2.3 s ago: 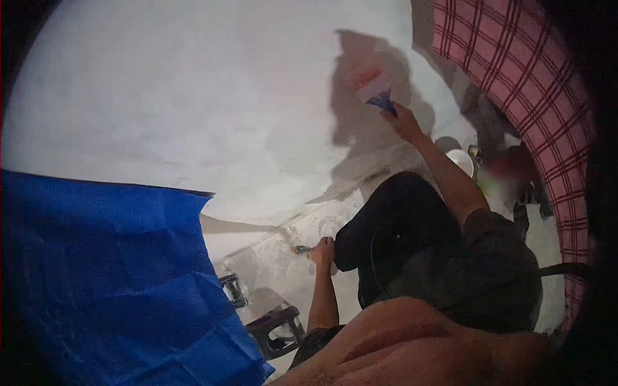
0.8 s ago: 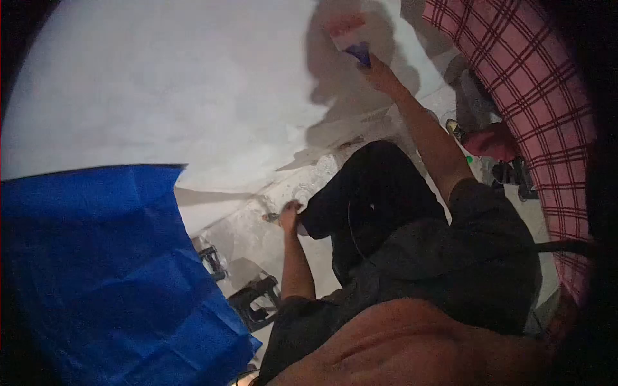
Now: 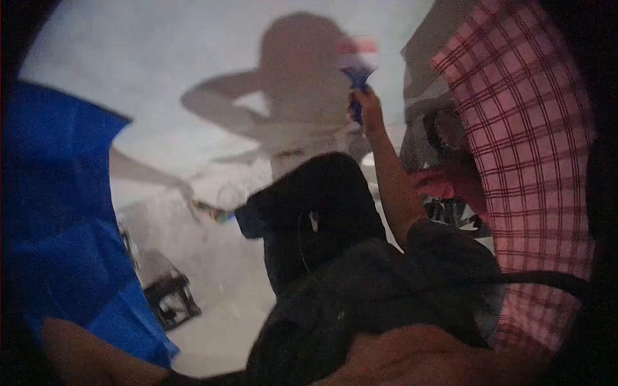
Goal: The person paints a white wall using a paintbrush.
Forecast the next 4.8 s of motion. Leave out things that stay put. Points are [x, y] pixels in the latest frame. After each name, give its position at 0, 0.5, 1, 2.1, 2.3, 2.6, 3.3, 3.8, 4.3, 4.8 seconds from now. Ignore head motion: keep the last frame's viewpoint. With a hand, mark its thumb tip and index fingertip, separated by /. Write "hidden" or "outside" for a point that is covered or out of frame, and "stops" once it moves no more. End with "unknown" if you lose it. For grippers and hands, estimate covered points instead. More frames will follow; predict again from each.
wide paintbrush with blue handle and pink bristles: [357, 71] [325, 5] [360, 61] [366, 7] [348, 70] [391, 27] [387, 42] [324, 50] outside [305, 81]
right hand: [357, 88]/[353, 93] [330, 25]/[320, 31] [358, 78]/[353, 81] [364, 27]/[359, 33] [352, 87]/[350, 92] [397, 53]/[389, 53] [390, 69]/[382, 66] [316, 75]/[323, 68] [329, 18]/[328, 16] [321, 99]/[323, 95]

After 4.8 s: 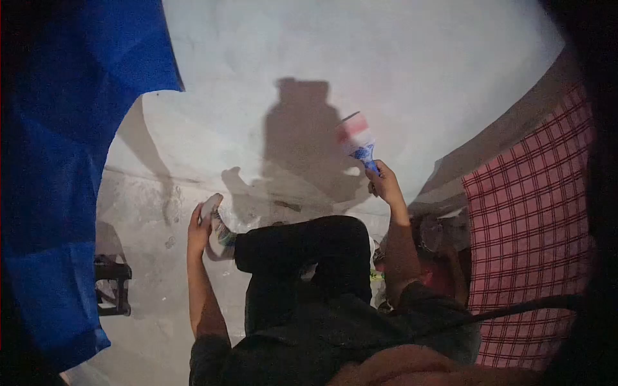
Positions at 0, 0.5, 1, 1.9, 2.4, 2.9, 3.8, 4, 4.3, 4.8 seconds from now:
wide paintbrush with blue handle and pink bristles: [361, 148] [435, 17] [421, 29] [299, 155] [307, 164] [304, 171] [296, 174] [297, 173] [297, 173] [348, 167]
left hand: [208, 215]/[202, 205] [206, 258]/[203, 252] [222, 229]/[201, 213] [230, 272]/[227, 270] [223, 217]/[213, 207] [229, 242]/[226, 244] [269, 268]/[262, 249] [280, 264]/[264, 245] [265, 252]/[242, 238] [240, 234]/[225, 219]
right hand: [368, 169]/[369, 167] [442, 44]/[437, 46] [420, 51]/[410, 57] [300, 180]/[303, 176] [306, 184]/[306, 186] [313, 189]/[313, 190] [308, 191]/[306, 191] [310, 191]/[309, 192] [307, 190]/[306, 191] [357, 188]/[350, 189]

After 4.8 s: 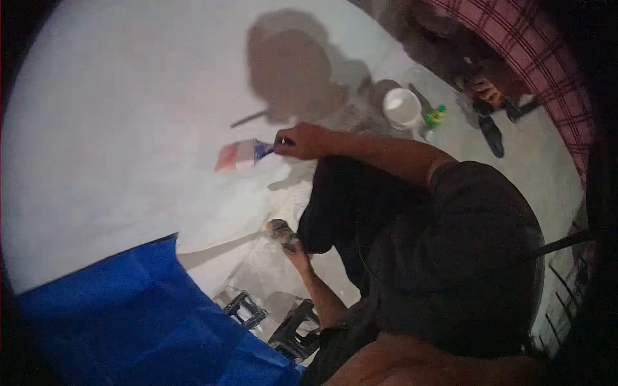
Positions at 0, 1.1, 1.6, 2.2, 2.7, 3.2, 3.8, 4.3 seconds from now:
wide paintbrush with blue handle and pink bristles: [253, 152] [404, 111] [394, 115] [408, 111] [358, 107] [188, 121] [217, 170] [169, 117]
left hand: [298, 239]/[286, 237] [278, 224]/[277, 226] [274, 225]/[273, 230] [289, 224]/[286, 230] [296, 222]/[298, 225] [296, 232]/[297, 232] [290, 222]/[288, 225] [293, 213]/[294, 215]
right hand: [278, 151]/[285, 147] [405, 111]/[407, 106] [393, 111]/[394, 108] [416, 112]/[417, 112] [385, 123]/[377, 115] [232, 139]/[223, 127] [238, 186]/[240, 187] [194, 143]/[197, 136]

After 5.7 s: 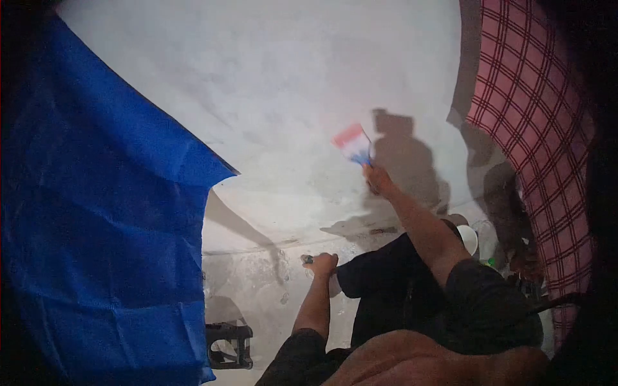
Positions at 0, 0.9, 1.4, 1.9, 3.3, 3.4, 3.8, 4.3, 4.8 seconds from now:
wide paintbrush with blue handle and pink bristles: [358, 152] [340, 127] [322, 189] [306, 113] [344, 186] [344, 186] [323, 169] [305, 137] [365, 199]
left hand: [334, 259]/[326, 261] [327, 261]/[322, 263] [323, 264]/[320, 265] [321, 257]/[318, 259] [313, 265]/[310, 268] [311, 272]/[307, 275] [323, 271]/[317, 271] [323, 271]/[315, 272] [320, 283]/[318, 281]
right hand: [363, 165]/[364, 175] [344, 141]/[345, 156] [333, 198]/[342, 198] [312, 126]/[317, 141] [349, 199]/[355, 201] [349, 197]/[355, 200] [334, 181]/[340, 186] [310, 149]/[312, 140] [372, 209]/[378, 215]

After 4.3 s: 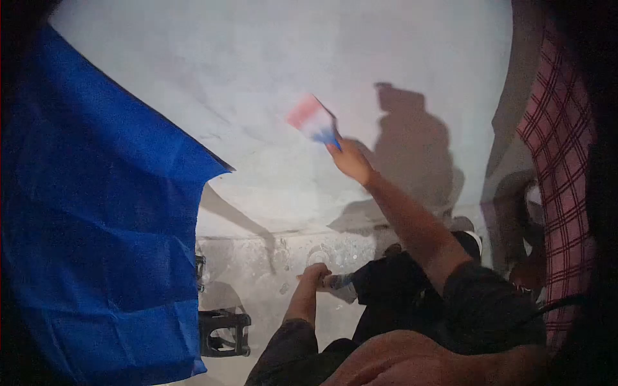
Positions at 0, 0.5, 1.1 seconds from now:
wide paintbrush with blue handle and pink bristles: [321, 129] [381, 199] [375, 212]
left hand: [332, 274]/[323, 274] [328, 286]/[326, 283] [317, 291]/[317, 293]
right hand: [328, 145]/[328, 133] [389, 211]/[394, 216] [384, 227]/[391, 223]

